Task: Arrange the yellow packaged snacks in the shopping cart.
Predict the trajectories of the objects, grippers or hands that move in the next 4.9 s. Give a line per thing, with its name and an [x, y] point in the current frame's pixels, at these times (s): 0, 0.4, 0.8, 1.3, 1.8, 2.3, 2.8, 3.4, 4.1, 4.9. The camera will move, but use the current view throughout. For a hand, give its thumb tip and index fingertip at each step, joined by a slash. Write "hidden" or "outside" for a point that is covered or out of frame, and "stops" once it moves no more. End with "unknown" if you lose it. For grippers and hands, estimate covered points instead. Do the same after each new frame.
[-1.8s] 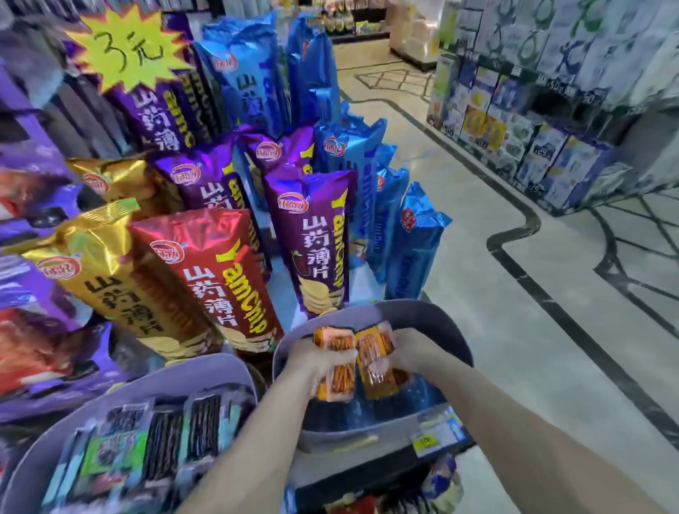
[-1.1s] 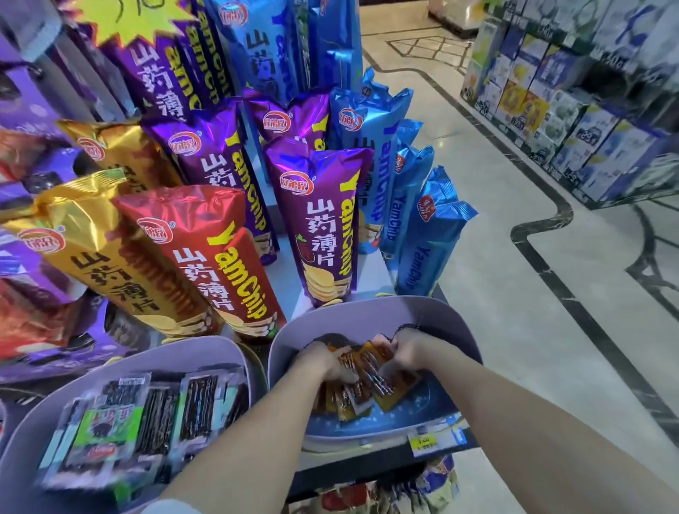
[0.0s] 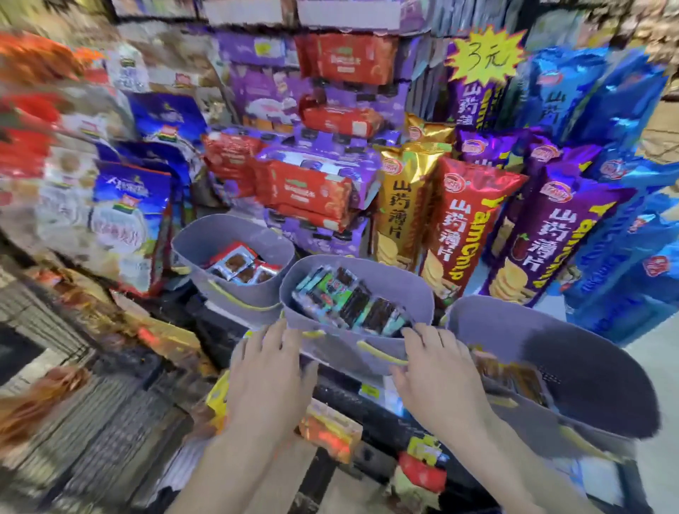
bunch of orange and pink snack packets: hidden hidden hidden [9, 409] [9, 409] [9, 409] [13, 397] [18, 404] [5, 395] [8, 420]
left hand: [316, 354]/[302, 324] [74, 476]/[57, 444] outside outside outside outside outside outside outside [2, 406]/[5, 406]
right hand: [389, 361]/[404, 328] [189, 439]/[204, 390] [62, 441]/[77, 403] outside outside outside/[1, 402] [7, 403]/[13, 404] [7, 415]/[22, 406] [10, 390]/[1, 391] [24, 386]/[30, 385]

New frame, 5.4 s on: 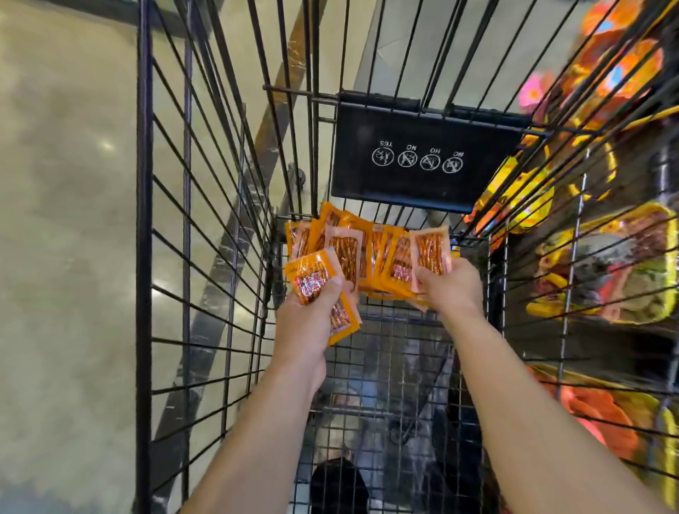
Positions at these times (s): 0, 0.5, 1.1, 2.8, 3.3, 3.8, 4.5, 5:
bunch of orange and pink snack packets: [321, 293] [340, 285] [329, 296] hidden hidden hidden hidden hidden
left hand: [336, 277]/[336, 270] [358, 268]/[354, 260] [350, 283]/[347, 278] unknown
right hand: [420, 267]/[426, 265] [438, 284]/[441, 266] [386, 274]/[399, 254] unknown

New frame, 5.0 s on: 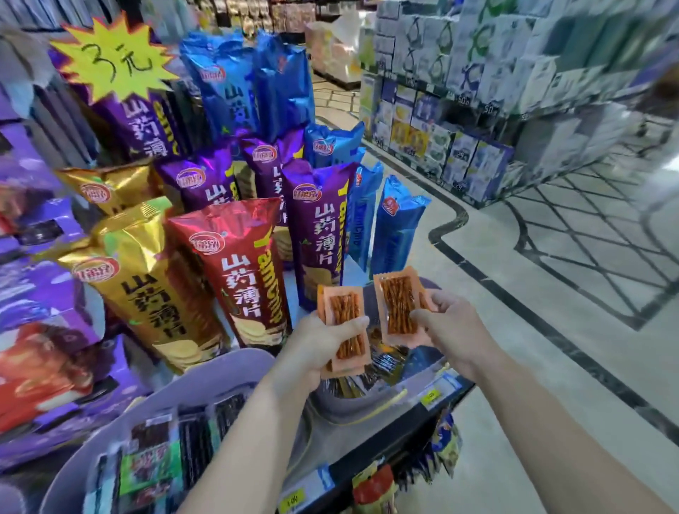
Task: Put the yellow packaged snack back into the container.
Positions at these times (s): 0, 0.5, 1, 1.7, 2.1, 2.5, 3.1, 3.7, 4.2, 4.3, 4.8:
bunch of orange and pink snack packets: [345, 329] [349, 355] [356, 366] [373, 366] hidden hidden hidden hidden hidden hidden hidden
bunch of pink-edged snack packets: [401, 306] [387, 328] [386, 342] [402, 351] hidden hidden hidden hidden hidden hidden hidden
left hand: [366, 321]/[357, 319] [375, 350]/[349, 354] [361, 364]/[331, 346] [347, 318]/[323, 304] [240, 429]/[195, 410] outside unknown
right hand: [413, 319]/[405, 309] [394, 332]/[389, 323] [386, 348]/[387, 329] [391, 303]/[389, 284] [320, 365]/[317, 329] outside unknown

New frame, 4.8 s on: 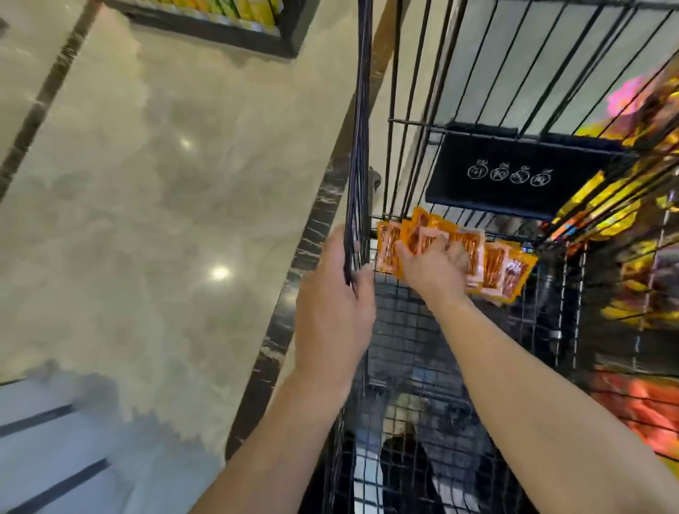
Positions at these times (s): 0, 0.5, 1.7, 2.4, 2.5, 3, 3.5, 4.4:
bunch of orange and pink snack packets: [432, 244] [439, 241] [478, 285] [430, 293] [428, 292] [428, 286] [440, 296] [436, 299]
bunch of orange snack packets: hidden hidden hidden hidden hidden hidden [516, 270] [515, 287]
left hand: [364, 264]/[352, 223] [364, 266]/[353, 224] [505, 290]/[468, 266] [447, 293]/[445, 281] [446, 293]/[442, 279] [442, 284]/[441, 270] [457, 287]/[450, 278] [454, 293]/[445, 283]
right hand: [399, 243]/[442, 241] [432, 248]/[437, 237] [504, 305]/[502, 278] [489, 276]/[526, 280] [489, 277]/[521, 276] [514, 295]/[515, 280] [476, 291]/[473, 282] [504, 295]/[523, 291]

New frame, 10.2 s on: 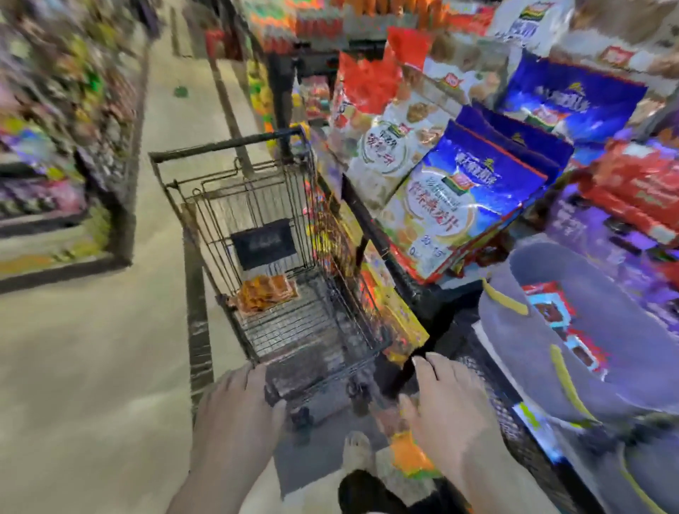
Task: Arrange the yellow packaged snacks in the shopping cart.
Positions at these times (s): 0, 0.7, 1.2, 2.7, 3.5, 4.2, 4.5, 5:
pink-edged snack packets: hidden [276, 282] [276, 282] [276, 278] [258, 307] [258, 312] stops
bunch of pink-edged snack packets: hidden hidden hidden [259, 249] [270, 275] [280, 280] [283, 279] [289, 276]
left hand: [288, 388]/[265, 353] [226, 284]/[202, 276] [216, 273]/[197, 267] [265, 263]/[245, 255] [256, 293]/[254, 292] [257, 299]/[256, 298] stops
right hand: [398, 386]/[412, 346] [285, 270]/[291, 255] [254, 281]/[266, 275] [275, 276]/[275, 272] [272, 282]/[278, 284] [283, 295]/[289, 291] [288, 295]/[290, 289] [302, 291]/[301, 283]

